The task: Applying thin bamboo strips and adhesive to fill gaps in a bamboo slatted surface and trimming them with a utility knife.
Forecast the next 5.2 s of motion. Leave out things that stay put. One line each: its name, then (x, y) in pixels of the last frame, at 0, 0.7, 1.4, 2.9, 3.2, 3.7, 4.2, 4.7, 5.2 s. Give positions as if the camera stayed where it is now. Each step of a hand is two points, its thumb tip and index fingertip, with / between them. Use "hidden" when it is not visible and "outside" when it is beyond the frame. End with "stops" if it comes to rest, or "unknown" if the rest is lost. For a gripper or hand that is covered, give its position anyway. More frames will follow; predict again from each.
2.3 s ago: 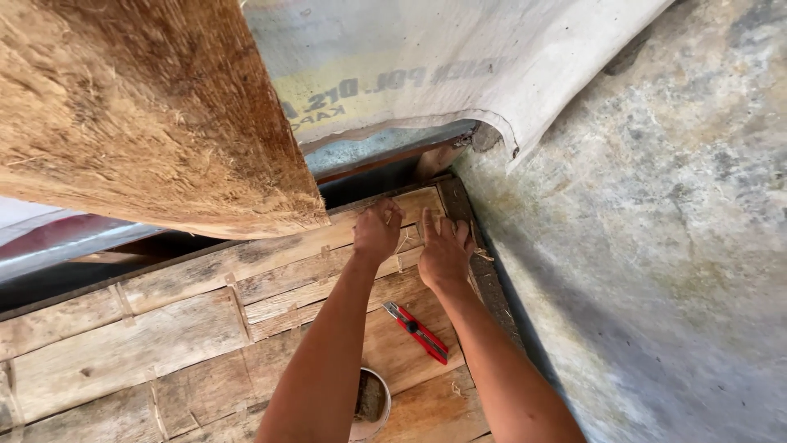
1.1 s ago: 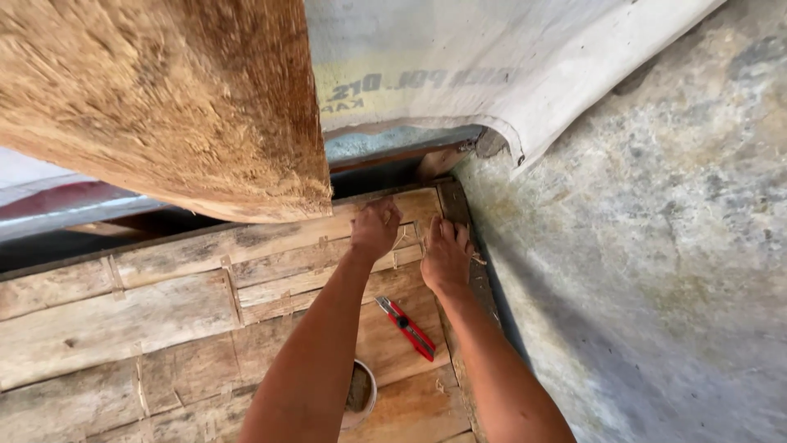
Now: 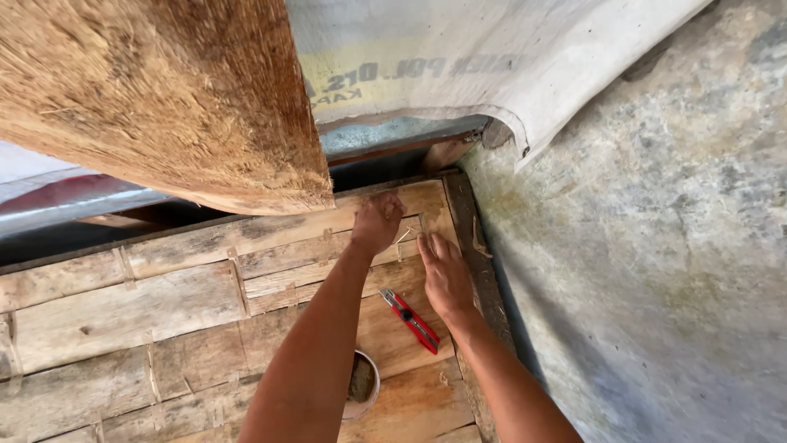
red utility knife: (411, 320) (411, 320) (411, 320) (411, 320) (411, 320) (393, 319) (388, 341) (378, 362) (381, 375)
thin tan strip: hidden hidden hidden hidden hidden hidden (338, 320) (324, 383) (341, 379)
left hand: (401, 208)/(400, 208) (380, 257)/(377, 258) (372, 262)/(372, 263) (361, 254)/(363, 261) (361, 256)/(363, 261) (359, 256)/(360, 259) (345, 321)/(350, 315) (318, 388)/(325, 369) (331, 383)/(339, 373)
right hand: (438, 269)/(422, 237) (426, 262)/(423, 236) (420, 234)/(418, 239) (411, 183)/(432, 163) (411, 237)/(415, 236) (402, 296)/(404, 289) (381, 350)/(390, 325) (372, 379)/(372, 369) (362, 373)/(362, 370)

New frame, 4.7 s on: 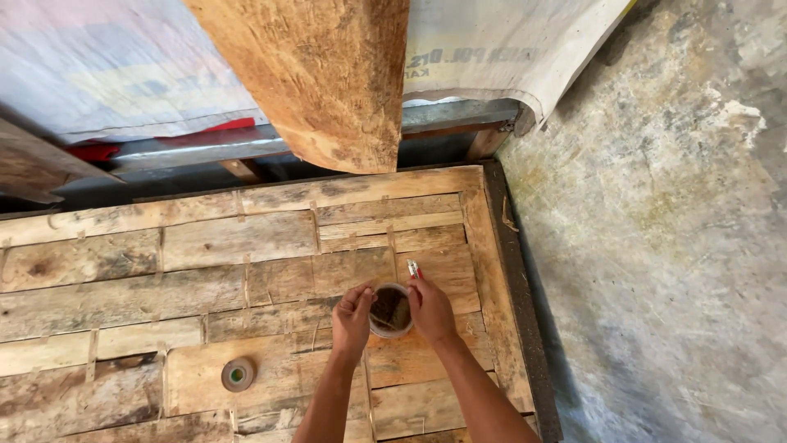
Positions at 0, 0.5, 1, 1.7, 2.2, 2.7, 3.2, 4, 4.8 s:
thin tan strip: (373, 290) (385, 292) (395, 295) (400, 305) (404, 306) (409, 303) (408, 297) (394, 324) (388, 347)
left hand: (368, 292)/(373, 283) (377, 292)/(383, 289) (386, 302)/(393, 296) (383, 321)/(379, 321) (395, 314)/(389, 314) (394, 312)/(388, 314) (392, 319)/(379, 305) (378, 339)/(370, 321) (367, 373)/(368, 358)
right hand: (409, 287)/(410, 282) (403, 282)/(402, 284) (407, 287)/(406, 287) (408, 294)/(418, 286) (416, 293)/(435, 281) (419, 295)/(437, 306) (392, 309)/(422, 307) (398, 308)/(421, 308) (419, 323)/(415, 340)

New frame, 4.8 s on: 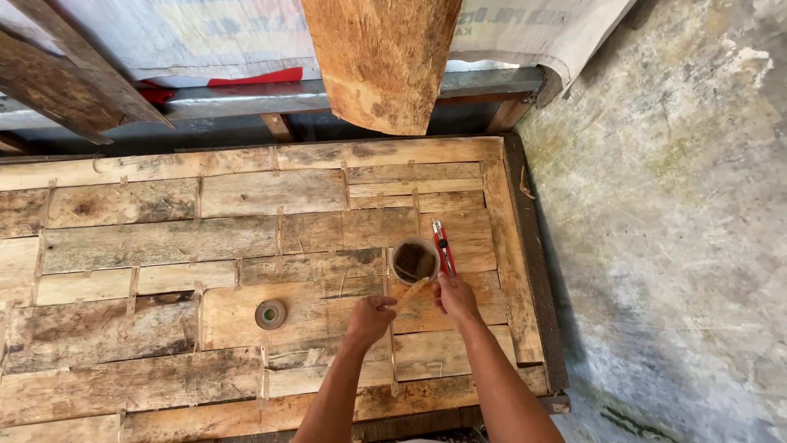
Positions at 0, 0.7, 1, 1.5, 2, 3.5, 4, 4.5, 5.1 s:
thin tan strip: (412, 293) (421, 269) (418, 275) (417, 260) (419, 260) (404, 272) (399, 283) (402, 286) (476, 251)
left hand: (392, 313)/(392, 302) (410, 255)/(409, 264) (419, 255)/(418, 269) (402, 250)/(403, 248) (400, 262)/(399, 262) (387, 284)/(390, 284) (378, 295)/(380, 296) (380, 301)/(383, 302) (465, 277)/(465, 278)
right hand: (442, 273)/(437, 289) (419, 281)/(425, 283) (421, 290)/(423, 286) (429, 275)/(432, 272) (437, 252)/(441, 249) (432, 252)/(451, 258) (425, 270)/(422, 276) (423, 270)/(423, 273) (489, 228)/(491, 228)

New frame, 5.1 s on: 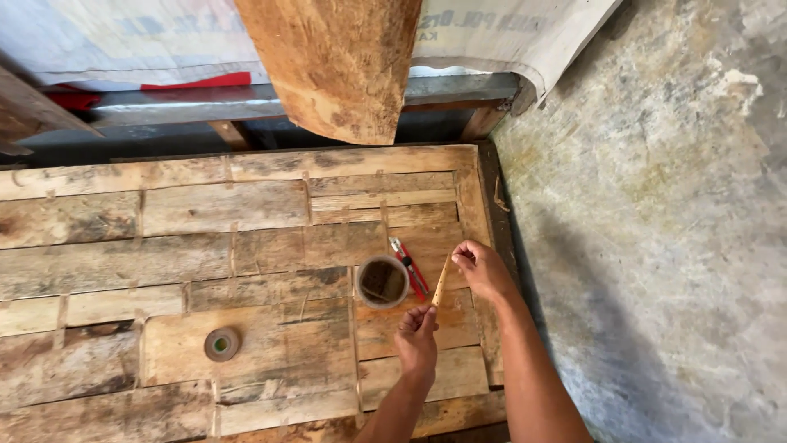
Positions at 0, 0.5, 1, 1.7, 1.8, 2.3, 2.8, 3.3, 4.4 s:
thin tan strip: (441, 281) (465, 218) (460, 180) (455, 164) (455, 164) (454, 166) (454, 167) (455, 166) (452, 160)
left hand: (431, 309)/(431, 308) (457, 258)/(455, 257) (461, 221)/(457, 222) (459, 201)/(453, 203) (458, 201)/(451, 203) (457, 200)/(451, 203) (456, 202)/(451, 204) (455, 198)/(452, 202) (437, 188)/(437, 156)
right hand: (454, 256)/(457, 256) (474, 203)/(477, 204) (461, 169)/(465, 168) (453, 156)/(455, 153) (452, 156)/(455, 153) (450, 158)/(455, 156) (450, 158)/(454, 157) (450, 158)/(454, 158) (450, 152)/(456, 146)

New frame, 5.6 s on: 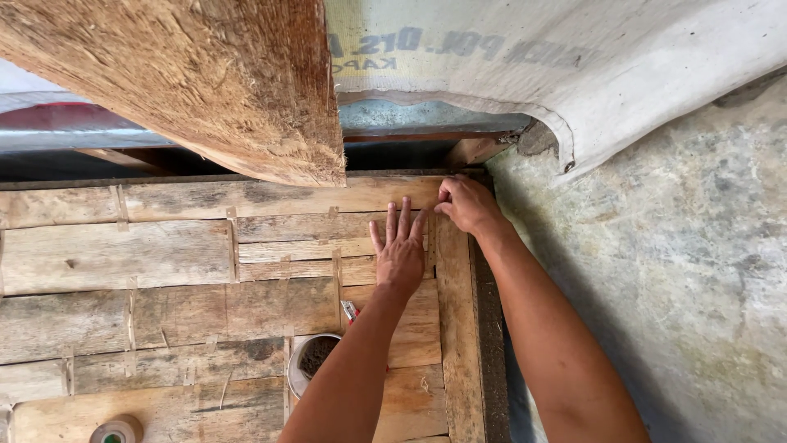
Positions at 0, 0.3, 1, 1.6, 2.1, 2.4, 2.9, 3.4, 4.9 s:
left hand: (413, 248)/(423, 205) (417, 239)/(421, 218) (418, 238)/(420, 221) (417, 238)/(419, 221) (418, 244)/(420, 225) stops
right hand: (436, 208)/(446, 199) (440, 208)/(446, 199) (431, 211)/(448, 203) (431, 225)/(448, 205) (435, 230)/(448, 206) (435, 233)/(447, 207) (434, 241)/(447, 210) (436, 252)/(445, 213) (437, 252)/(446, 210)

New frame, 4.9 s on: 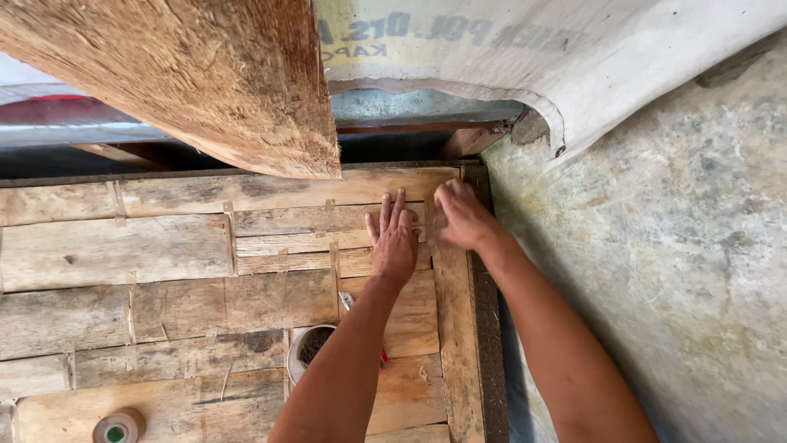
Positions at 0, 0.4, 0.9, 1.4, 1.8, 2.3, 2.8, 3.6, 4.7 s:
left hand: (413, 231)/(413, 223) (409, 237)/(424, 203) (410, 231)/(420, 200) (410, 230)/(410, 206) (404, 236)/(414, 196) stops
right hand: (431, 244)/(439, 201) (431, 197)/(442, 188) (419, 202)/(441, 190) (422, 202)/(441, 187) (435, 189)/(438, 181) (437, 238)/(428, 200) (430, 234)/(423, 197) (437, 227)/(431, 191) (442, 246)/(430, 211)

